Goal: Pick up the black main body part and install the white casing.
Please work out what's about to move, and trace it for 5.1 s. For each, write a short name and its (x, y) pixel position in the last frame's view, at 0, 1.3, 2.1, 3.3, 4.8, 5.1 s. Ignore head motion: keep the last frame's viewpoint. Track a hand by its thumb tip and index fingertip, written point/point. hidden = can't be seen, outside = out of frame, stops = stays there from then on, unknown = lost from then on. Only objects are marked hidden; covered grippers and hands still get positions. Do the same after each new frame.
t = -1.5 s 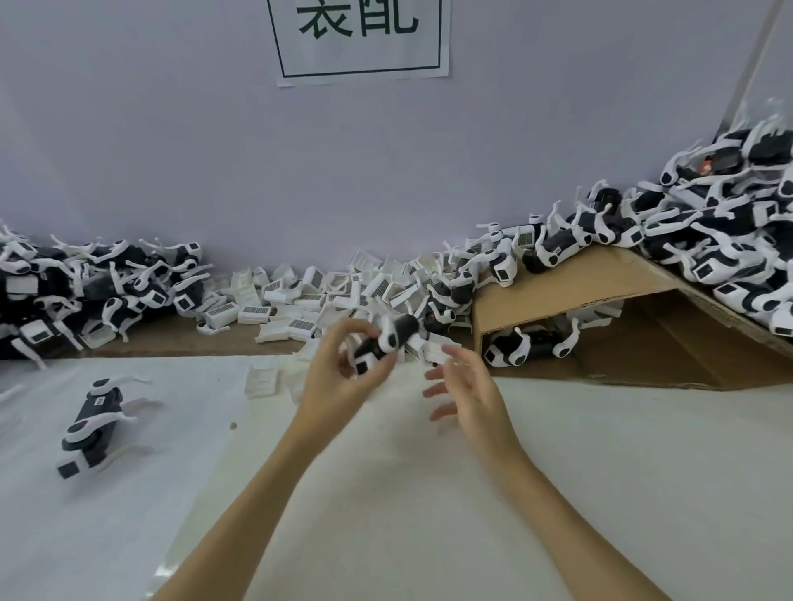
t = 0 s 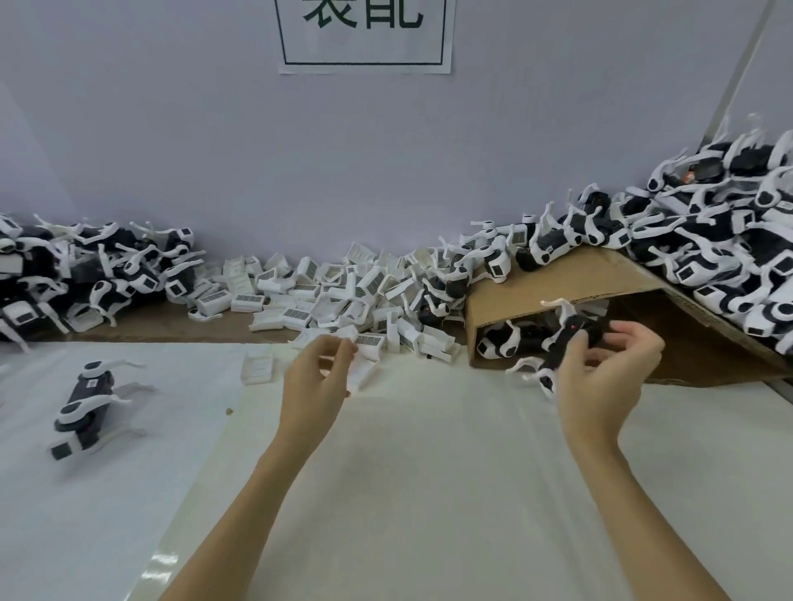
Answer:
black and white robot dog body: (564, 343) (587, 394) stops
black and white robot dog body: (84, 408) (422, 364) (418, 363) (425, 365) (378, 386) (373, 379)
left hand: (346, 341)/(356, 352) (419, 375)/(416, 333) (397, 350)/(397, 332) (404, 360)/(383, 345) (326, 320)/(369, 359) (316, 315)/(367, 341)
right hand: (584, 334)/(616, 326) (475, 353)/(460, 363) (448, 347)/(429, 362) (443, 363)/(444, 341) (394, 424)/(397, 372) (395, 421)/(402, 353)

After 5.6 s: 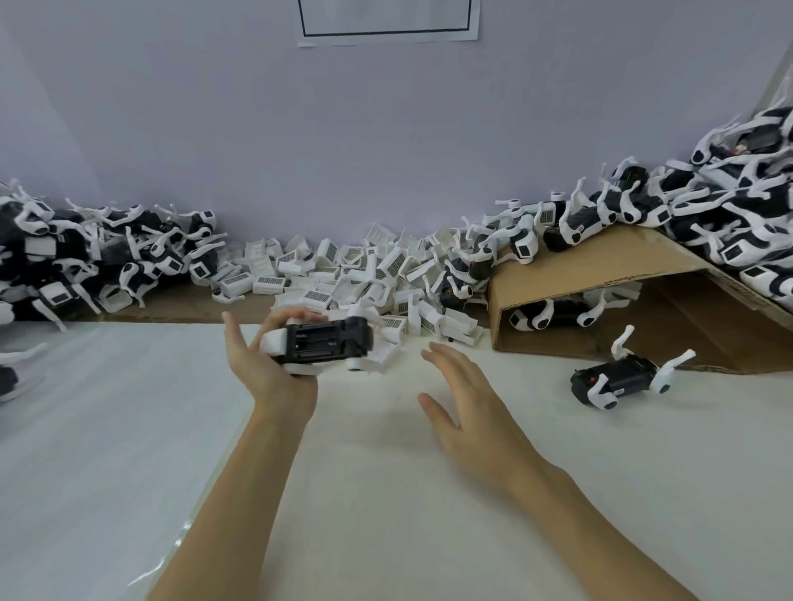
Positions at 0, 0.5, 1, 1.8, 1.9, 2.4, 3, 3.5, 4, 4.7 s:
black and white robot dog body: (320, 342) (332, 361) (387, 379) (393, 375) (393, 377) (402, 388) (433, 361) (434, 359) (426, 365) (432, 354)
white casing with grille pattern: (460, 325) (452, 327) (453, 339) (419, 337) (399, 352) (407, 378) (441, 346) (445, 345) (436, 360) (451, 363)
left hand: (240, 307)/(308, 322) (270, 311)/(316, 339) (336, 307)/(371, 354) (335, 317)/(376, 348) (333, 322)/(374, 345) (353, 333)/(397, 353) (443, 352)/(428, 346) (434, 337)/(433, 335) (423, 329)/(413, 333) (445, 348)/(428, 305)
right hand: (424, 393)/(425, 349) (462, 342)/(464, 334) (450, 349)/(459, 329) (429, 360)/(428, 312) (411, 375)/(409, 322) (400, 413)/(398, 366) (440, 381)/(439, 332) (432, 374)/(440, 323) (432, 383)/(429, 327) (432, 385)/(441, 325)

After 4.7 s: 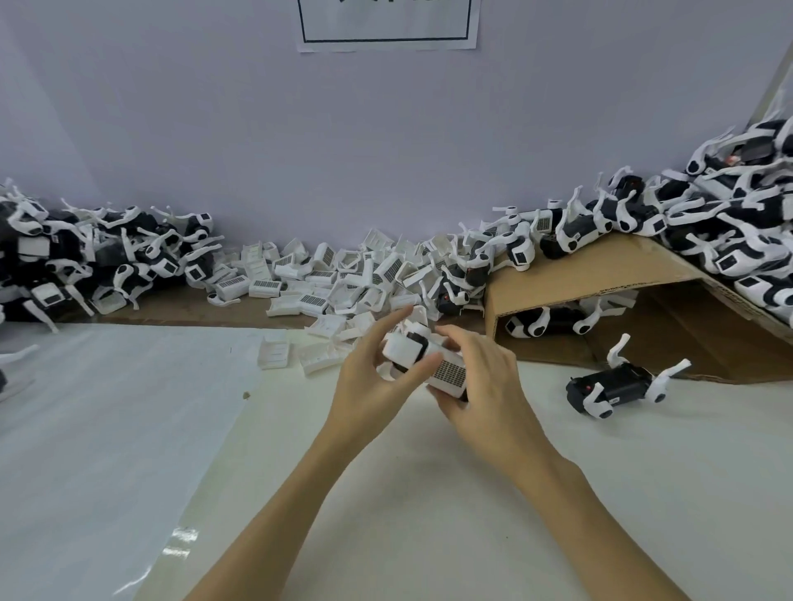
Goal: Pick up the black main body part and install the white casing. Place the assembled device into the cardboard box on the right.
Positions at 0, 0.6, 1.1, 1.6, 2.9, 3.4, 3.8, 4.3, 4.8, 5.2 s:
black and white robot dog body: (428, 361) (406, 365) hidden hidden hidden hidden hidden hidden hidden hidden
white casing with grille pattern: (446, 371) (419, 361) hidden hidden hidden hidden hidden hidden hidden hidden
bunch of robot dog bodies: (169, 250) (169, 250) (169, 250) (169, 250) (155, 246) (176, 247) (202, 259) (229, 293) (229, 330) (229, 337)
black and white robot dog body: hidden hidden hidden hidden hidden hidden hidden (288, 270) (325, 292) (418, 287)
left hand: (440, 355)/(424, 311) (409, 341)/(393, 352) (348, 316)/(383, 344) (340, 334)/(339, 340) (199, 240)/(170, 225) (194, 246)/(169, 208) (211, 284)/(212, 237) (276, 329)/(287, 267) (277, 306)/(272, 298) (356, 302)/(343, 275)
right hand: (426, 391)/(437, 332) (420, 383)/(423, 336) (664, 161)/(574, 206) (388, 324)/(367, 328) (290, 314)/(275, 318) (294, 306)/(274, 313) (305, 301)/(283, 304) (329, 264)/(328, 253) (326, 304)/(323, 273) (437, 303)/(445, 274)

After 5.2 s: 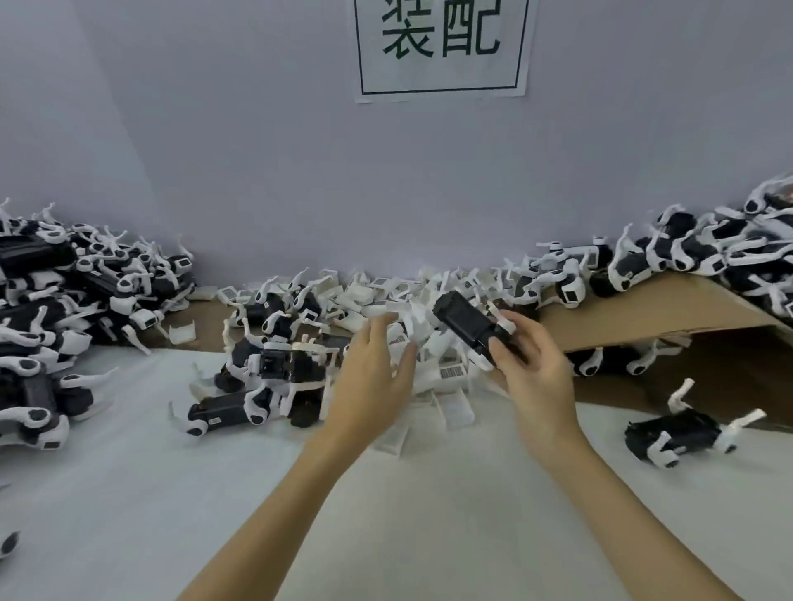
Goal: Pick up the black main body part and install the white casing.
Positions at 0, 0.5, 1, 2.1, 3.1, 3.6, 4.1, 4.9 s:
black and white robot dog body: (473, 327) (500, 390) (485, 394) (485, 388) (488, 403) (449, 423) (442, 408) (465, 391)
left hand: (413, 340)/(399, 313) (484, 391)/(460, 346) (467, 373)/(471, 375) (465, 382)/(466, 365) (451, 367)/(479, 362) (383, 348)/(431, 387) (363, 342)/(425, 377) (422, 340)/(450, 372)
right hand: (492, 344)/(501, 314) (544, 377)/(523, 371) (516, 383)/(498, 389) (510, 407)/(506, 368) (495, 422)/(491, 384) (452, 461)/(463, 393) (488, 436)/(488, 381) (504, 388)/(483, 399)

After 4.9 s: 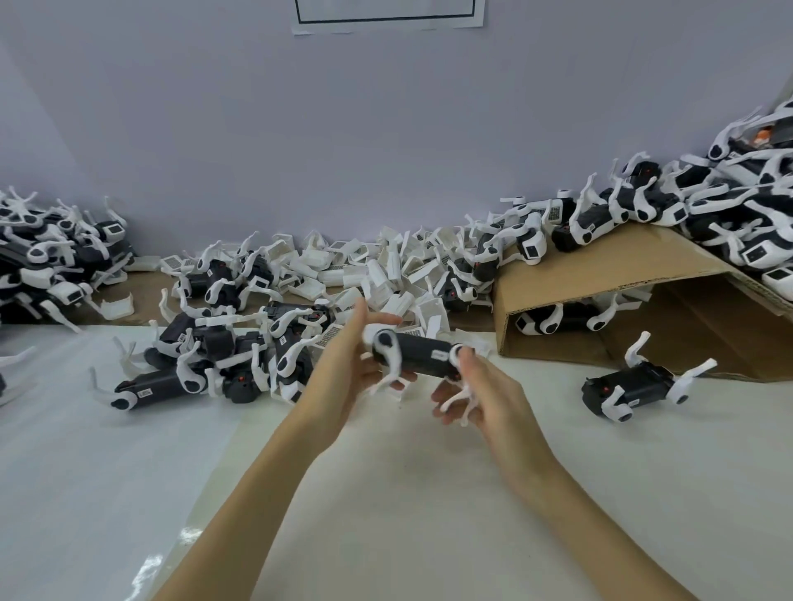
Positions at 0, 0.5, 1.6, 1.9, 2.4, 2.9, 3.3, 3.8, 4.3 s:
black and white robot dog body: (415, 354) (413, 365) (424, 375) (423, 382) (428, 396) (423, 395) (420, 387) (423, 400) (443, 360)
white casing with grille pattern: hidden hidden (469, 359) (477, 342) (443, 362) (440, 360) (425, 379) (428, 400) (453, 373)
left hand: (367, 302)/(401, 335) (371, 306)/(402, 324) (382, 318)/(390, 324) (382, 315)/(392, 327) (396, 332)/(408, 332) (398, 348)/(405, 334) (376, 329)/(401, 340) (405, 336)/(419, 332) (439, 349)/(419, 309)
right hand: (454, 348)/(436, 361) (432, 379)/(431, 345) (483, 346)/(465, 345) (492, 339)/(471, 328) (444, 380)/(440, 343) (441, 381)/(441, 338) (422, 399)/(422, 371) (408, 419)/(423, 388) (448, 365)/(442, 350)

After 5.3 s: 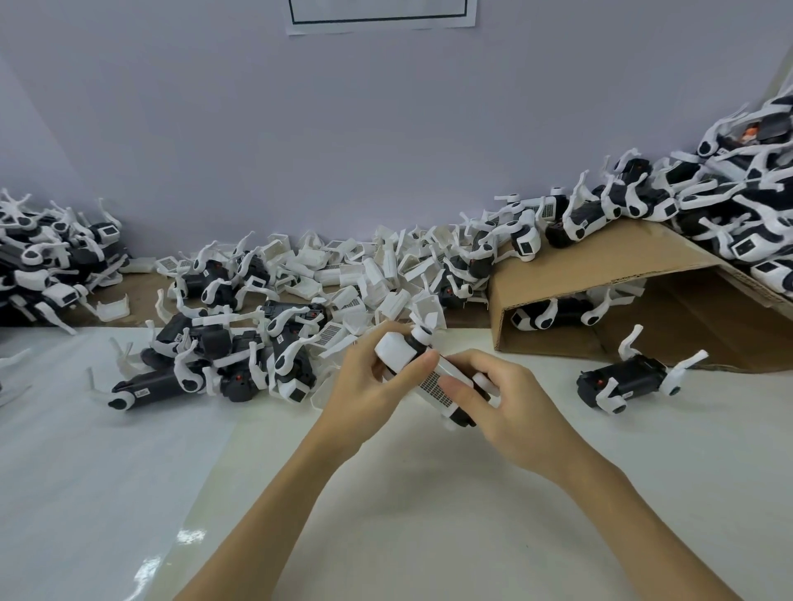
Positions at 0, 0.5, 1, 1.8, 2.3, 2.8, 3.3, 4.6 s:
black and white robot dog body: (430, 377) (445, 364) (451, 355) (445, 373) (448, 366) (433, 361) (446, 346) (433, 353)
white casing with grille pattern: (439, 384) (453, 367) (459, 359) (460, 366) (454, 370) (453, 370) (449, 361) (444, 353)
left hand: (436, 351)/(429, 348) (433, 354)/(435, 355) (451, 367)/(430, 331) (454, 346)/(415, 375) (437, 388)/(414, 308) (453, 368)/(416, 298) (445, 366)/(401, 288) (417, 344)/(416, 317)
right hand: (441, 375)/(432, 369) (449, 370)/(438, 370) (445, 384)/(456, 342) (434, 392)/(443, 352) (459, 376)/(447, 352) (445, 379)/(446, 351) (460, 360)/(444, 363) (437, 394)/(439, 341)

